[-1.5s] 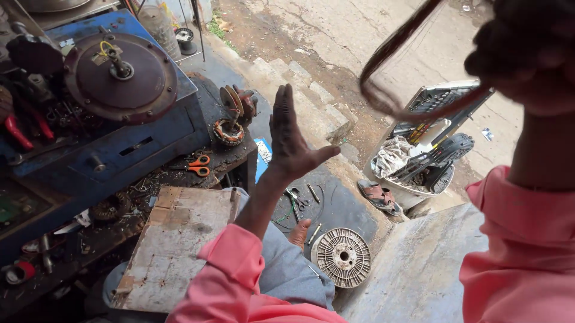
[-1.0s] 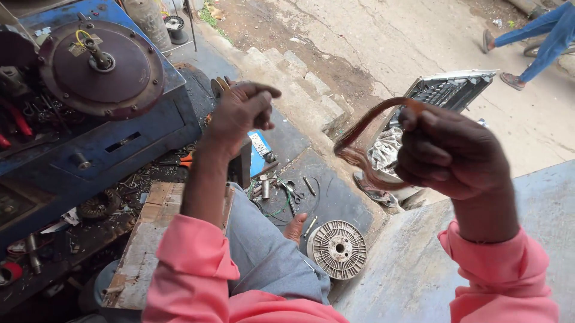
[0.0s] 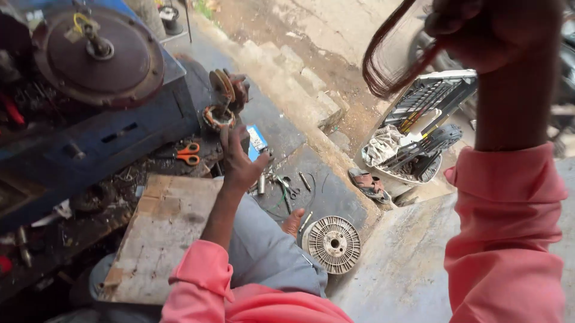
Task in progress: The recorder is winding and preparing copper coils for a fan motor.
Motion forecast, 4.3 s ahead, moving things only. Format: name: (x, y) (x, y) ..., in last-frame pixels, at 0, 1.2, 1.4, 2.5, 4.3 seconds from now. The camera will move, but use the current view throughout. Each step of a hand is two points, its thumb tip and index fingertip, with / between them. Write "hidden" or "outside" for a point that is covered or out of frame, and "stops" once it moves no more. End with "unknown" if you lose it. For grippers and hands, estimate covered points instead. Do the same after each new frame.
copper wire coil: (402, 49) (358, 142) (348, 142) (375, 111) (400, 95)
left hand: (267, 158)/(241, 127) (295, 209)/(313, 198) (334, 307)/(347, 302) (324, 168)/(295, 129) (334, 171)/(294, 109)
right hand: outside/(463, 4) (382, 120)/(368, 124) (374, 105)/(363, 110) (466, 60)/(448, 88) (502, 31)/(475, 44)

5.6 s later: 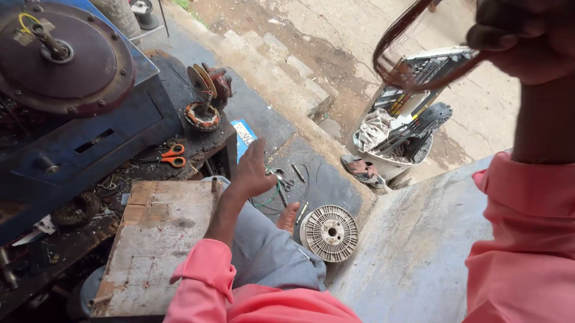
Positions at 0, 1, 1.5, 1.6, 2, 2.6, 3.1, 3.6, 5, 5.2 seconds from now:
copper wire coil: (427, 45) (351, 156) (342, 119) (370, 89) (361, 93) (337, 105) (385, 130) (367, 153) (376, 159) (352, 151)
left hand: (274, 176)/(261, 138) (229, 105)/(235, 103) (269, 270)/(279, 265) (273, 230)/(276, 228) (266, 179)/(261, 151) (312, 168)/(274, 120) (306, 163)/(273, 103) (246, 104)/(251, 100) (254, 58)/(264, 56) (180, 23)/(207, 30)
right hand: outside/(550, 1) (378, 133)/(370, 138) (380, 80)/(368, 88) (405, 50)/(396, 55) unknown

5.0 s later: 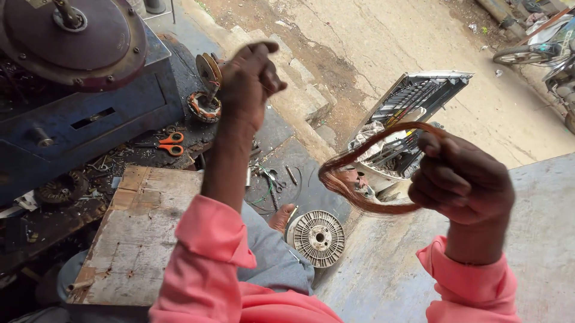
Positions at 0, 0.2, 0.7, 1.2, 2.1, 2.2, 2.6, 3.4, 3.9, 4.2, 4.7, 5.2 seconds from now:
copper wire coil: (382, 169) (355, 158) (348, 123) (454, 28) (321, 183) (314, 185) (288, 175) (283, 160) (281, 165) (287, 190) (283, 187) (273, 194)
left hand: (267, 51)/(277, 51) (205, 1)/(233, 13) (277, 256)/(288, 270) (286, 176)/(271, 118) (323, 160)/(328, 148) (315, 155)/(321, 145) (294, 140)/(295, 130) (285, 136)/(285, 130) (285, 142)/(284, 137) (297, 166)/(298, 161) (291, 169)/(298, 159) (288, 201)/(288, 173)
right hand: (452, 142)/(436, 155) (389, 136)/(378, 143) (395, 88)/(385, 95) outside (366, 157)/(355, 179) (367, 145)/(337, 176) (373, 136)/(354, 125) (313, 187)/(327, 178) (347, 164)/(353, 158) (372, 104)/(377, 92) (315, 201)/(308, 157) (313, 179)/(298, 188)

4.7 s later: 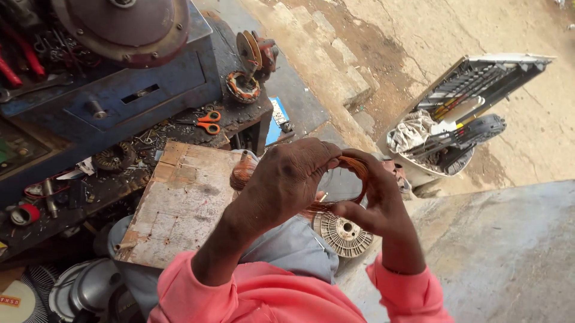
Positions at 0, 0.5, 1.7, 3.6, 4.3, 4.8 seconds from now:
copper wire coil: (319, 184) (308, 190) (286, 169) hidden (334, 158) (343, 144)
left hand: (330, 168)/(338, 158) (323, 199)/(326, 172) (190, 158)/(201, 134) (346, 174)/(338, 143) (249, 145)/(260, 142) outside/(271, 318)
right hand: (350, 203)/(347, 157) (351, 180)/(334, 187) (385, 121)/(382, 144) unknown

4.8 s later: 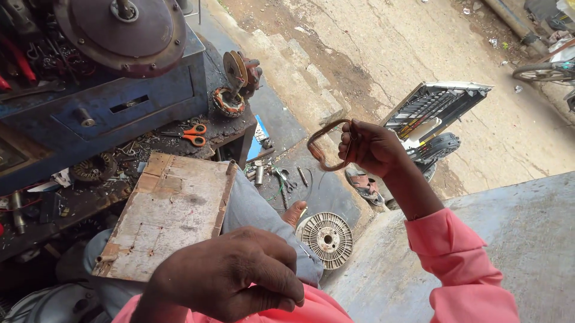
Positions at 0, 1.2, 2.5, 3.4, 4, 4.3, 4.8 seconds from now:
copper wire coil: (332, 145) (318, 193) (313, 198) (319, 188) (328, 197) (333, 203) (328, 204)
left hand: (287, 308)/(290, 303) (314, 196)/(318, 162) (306, 181)/(325, 169) (312, 176)/(329, 164) (316, 179)/(330, 155) (332, 189)/(349, 168) (335, 196)/(343, 169)
right hand: (356, 120)/(347, 130) (347, 155)/(320, 189) (343, 174)/(330, 168) (335, 189)/(334, 163) (354, 171)/(345, 187) (355, 176)/(343, 190) (351, 176)/(339, 196)

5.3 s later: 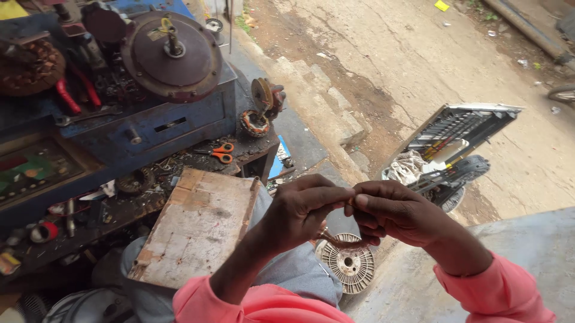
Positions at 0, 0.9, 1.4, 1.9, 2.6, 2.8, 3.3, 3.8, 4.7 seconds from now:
copper wire coil: (341, 224) (220, 247) outside outside outside outside (185, 278) (185, 269) (175, 279)
left hand: (343, 204)/(352, 191) (179, 248)/(169, 221) outside outside outside (112, 311)/(105, 297) (170, 272)/(163, 257) (167, 273)/(157, 253) (192, 280)/(165, 266)
right hand: (365, 194)/(354, 212) (250, 171)/(250, 197) (77, 235)/(86, 169) (306, 151)/(292, 124) (216, 196)/(217, 191) (197, 190)/(196, 189) (195, 250)/(161, 249) (193, 242)/(181, 239) (185, 237)/(181, 232)

